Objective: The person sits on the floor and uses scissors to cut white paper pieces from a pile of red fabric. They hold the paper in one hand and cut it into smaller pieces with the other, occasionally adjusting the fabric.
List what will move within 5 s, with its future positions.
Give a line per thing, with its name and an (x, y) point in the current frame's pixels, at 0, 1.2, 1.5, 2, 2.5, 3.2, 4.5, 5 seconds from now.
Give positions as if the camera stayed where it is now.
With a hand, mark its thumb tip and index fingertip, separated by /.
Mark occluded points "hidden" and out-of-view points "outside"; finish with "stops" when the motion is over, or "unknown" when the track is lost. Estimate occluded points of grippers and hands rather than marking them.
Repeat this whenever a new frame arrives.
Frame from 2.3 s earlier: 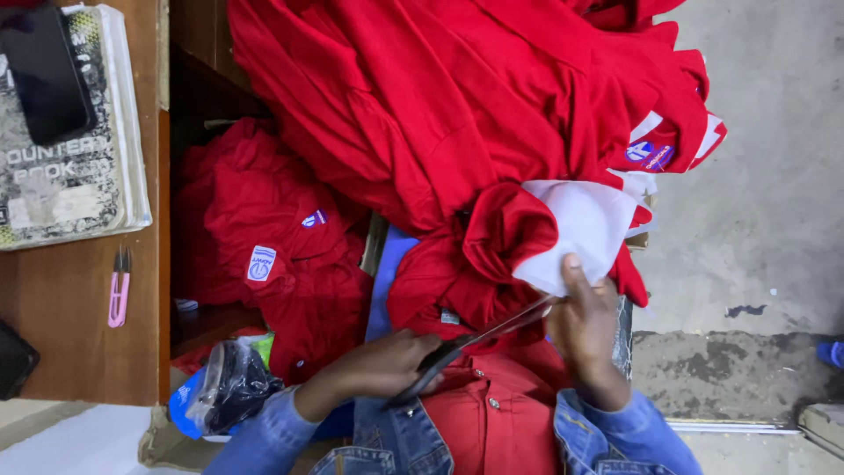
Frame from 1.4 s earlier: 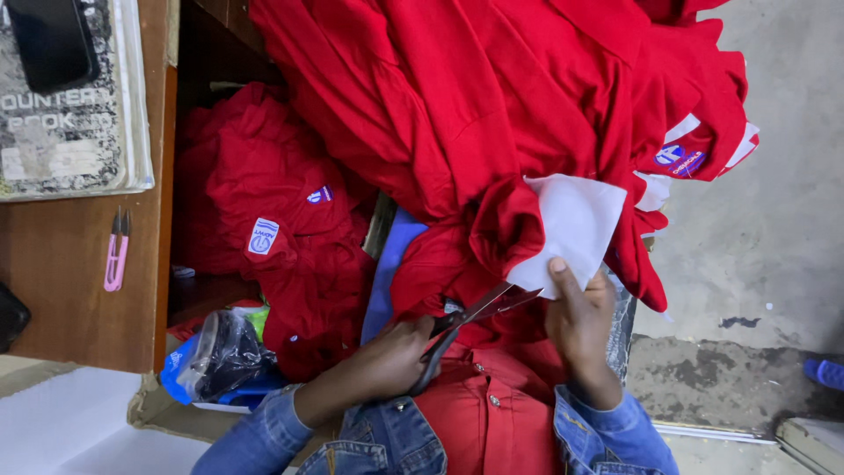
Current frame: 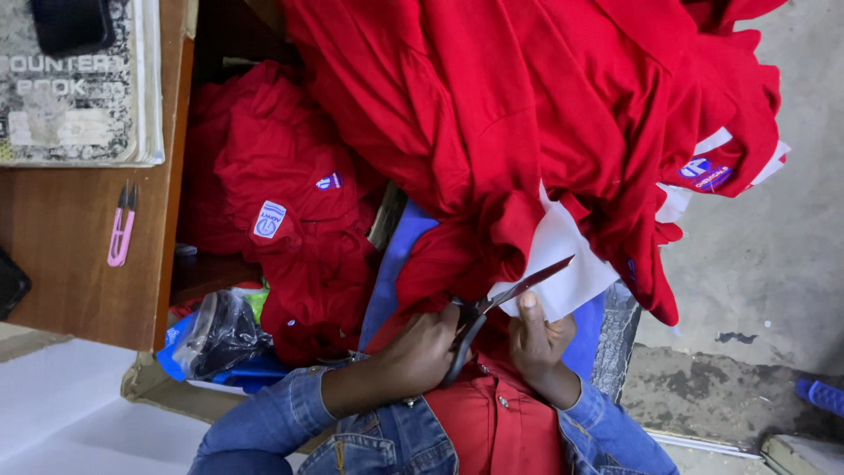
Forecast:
large black-handled scissors: (483, 306) (452, 312) (467, 310) (470, 320) (454, 304) (469, 239) (457, 302) (467, 303)
red polo shirt: (468, 253) (476, 254) (472, 252) (472, 258) (485, 256) (506, 243) (478, 252) (465, 258)
white backing paper: (561, 261) (545, 297) (533, 295) (520, 314) (525, 331) (518, 276) (543, 272) (533, 291)
left hand: (470, 349)/(454, 330) (420, 352)/(414, 337) (427, 348)/(423, 339) (445, 354)/(433, 340) (395, 305)/(400, 292) (488, 320)/(471, 268) (424, 350)/(417, 334) (434, 343)/(426, 331)
right hand: (527, 294)/(527, 306) (550, 286)/(542, 290) (539, 296)/(533, 282) (513, 319)/(552, 351) (571, 338)/(556, 292) (518, 270)/(513, 298) (540, 265)/(540, 243) (526, 294)/(525, 277)

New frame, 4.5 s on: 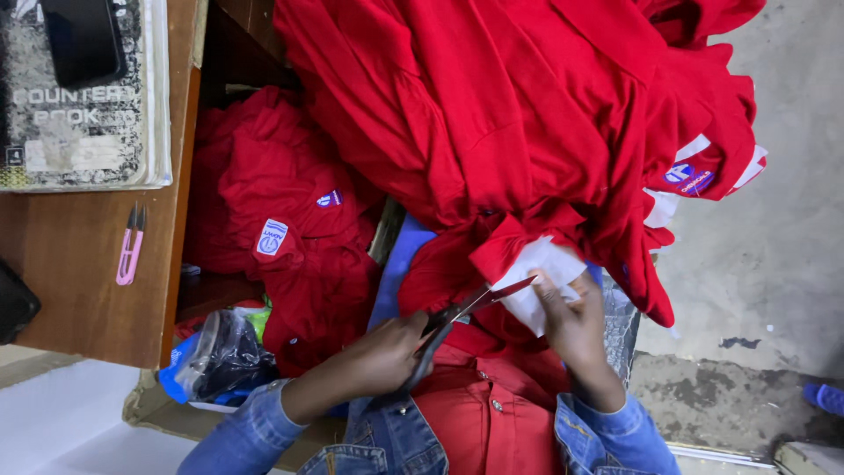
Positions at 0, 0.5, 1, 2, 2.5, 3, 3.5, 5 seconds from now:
large black-handled scissors: (459, 311) (469, 312) (468, 316) (422, 312) (426, 308) (426, 319) (439, 315) (235, 336)
red polo shirt: (477, 261) (455, 267) (476, 260) (468, 258) (448, 243) (435, 253) (441, 256) (302, 308)
white backing paper: (541, 278) (532, 297) (516, 324) (504, 259) (493, 272) (491, 300) (485, 308) (571, 287)
left hand: (428, 360)/(422, 345) (438, 352)/(430, 341) (429, 346)/(422, 337) (400, 360)/(397, 350) (390, 352)/(387, 340) (390, 362)/(388, 351) (398, 356)/(395, 339) (231, 392)/(229, 363)
right hand: (538, 271)/(537, 251) (526, 299)/(524, 284) (522, 309)/(513, 312) (504, 250)/(518, 265) (490, 270)/(495, 280) (488, 303)/(475, 288) (478, 309)/(471, 319) (572, 240)/(565, 252)

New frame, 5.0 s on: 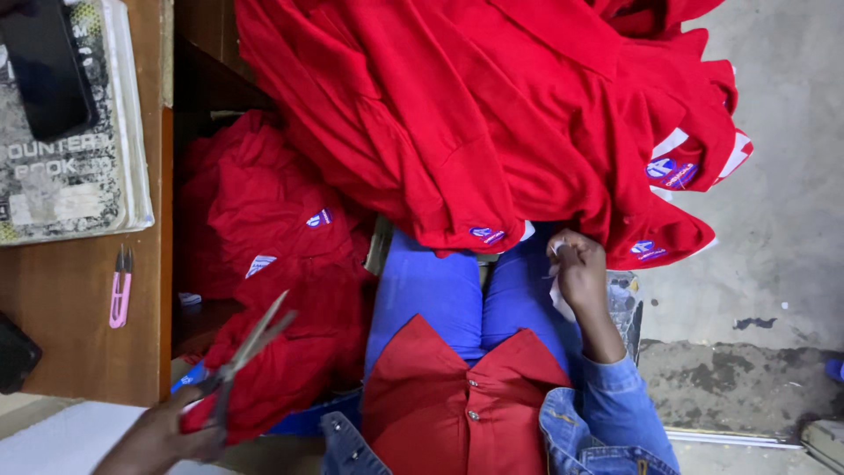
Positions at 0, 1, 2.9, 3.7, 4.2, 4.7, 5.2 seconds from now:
large black-handled scissors: (229, 369) (464, 291) (452, 281) (368, 207) (403, 213) (420, 224) (398, 394)
red polo shirt: (442, 119) (428, 157) (438, 151) (435, 143) (441, 150) (432, 141) (432, 147)
white backing paper with blue logo: (526, 231) (465, 347) (511, 249) (531, 266) (507, 248) (497, 280) (511, 274)
left hand: (229, 427)/(226, 397) (462, 348)/(461, 321) (490, 299)/(464, 271) (432, 262)/(419, 241) (453, 274)/(446, 253) (435, 246)/(423, 227) (379, 437)/(370, 423)
right hand: (557, 245)/(551, 257) (475, 274)/(469, 274) (526, 265)/(515, 263) (583, 254)/(573, 250) (454, 315)/(503, 275) (499, 276)/(492, 260) (515, 271)/(509, 263)

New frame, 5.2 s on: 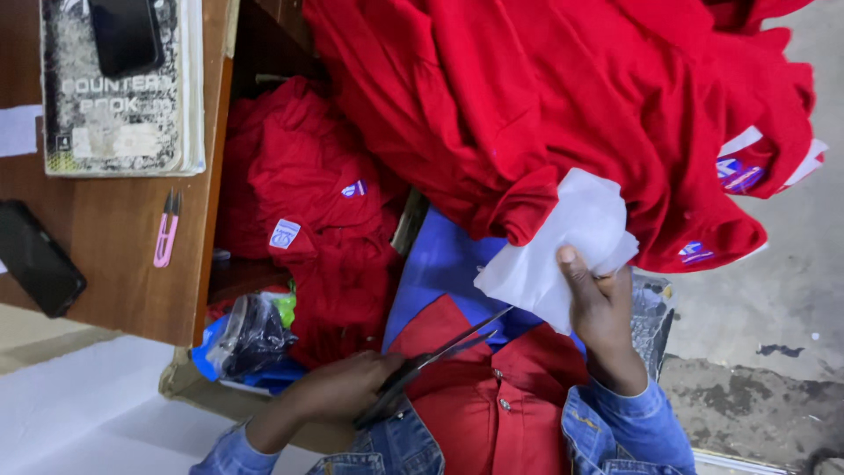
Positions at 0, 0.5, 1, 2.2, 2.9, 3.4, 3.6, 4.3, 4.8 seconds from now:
large black-handled scissors: (425, 360) (447, 323) (464, 316) (495, 298) (437, 212) (516, 233) (520, 224) (502, 304) (478, 312)
red polo shirt: (494, 112) (492, 114) (491, 113) (492, 123) (494, 109) (512, 98) (511, 96) (517, 111) (509, 110)
white backing paper with blue logo: (561, 251) (549, 261) (549, 274) (534, 302) (511, 238) (566, 248) (569, 248) (594, 235) (604, 233)
left hand: (403, 398)/(394, 384) (425, 365)/(417, 352) (443, 352)/(432, 342) (472, 332)/(473, 268) (468, 248)/(459, 235) (525, 264)/(526, 236) (528, 285)/(533, 240) (486, 341)/(476, 331) (455, 352)/(450, 342)
right hand: (566, 247)/(558, 241) (552, 267)/(545, 251) (548, 286)/(544, 274) (526, 315)/(520, 333) (530, 293)/(517, 299) (544, 261)/(555, 280) (513, 288)/(562, 297) (578, 248)/(561, 273) (576, 252)/(560, 282)

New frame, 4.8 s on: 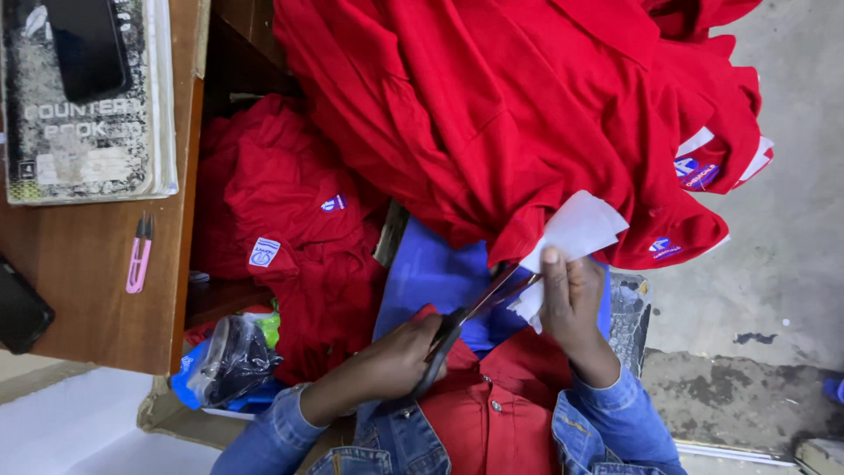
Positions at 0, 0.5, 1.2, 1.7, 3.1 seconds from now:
large black-handled scissors: (462, 319) (473, 310) (452, 326) (457, 329) (426, 323)
white backing paper with blue logo: (574, 235) (532, 268) (536, 283) (576, 298) (548, 320)
left hand: (441, 362)/(436, 351) (452, 359)/(451, 344) (392, 347)/(403, 333) (429, 362)/(431, 331) (374, 355)/(384, 340)
right hand: (549, 255)/(537, 284) (515, 303)/(518, 318) (512, 287)/(535, 301) (544, 307)/(551, 324) (531, 295)/(525, 292)

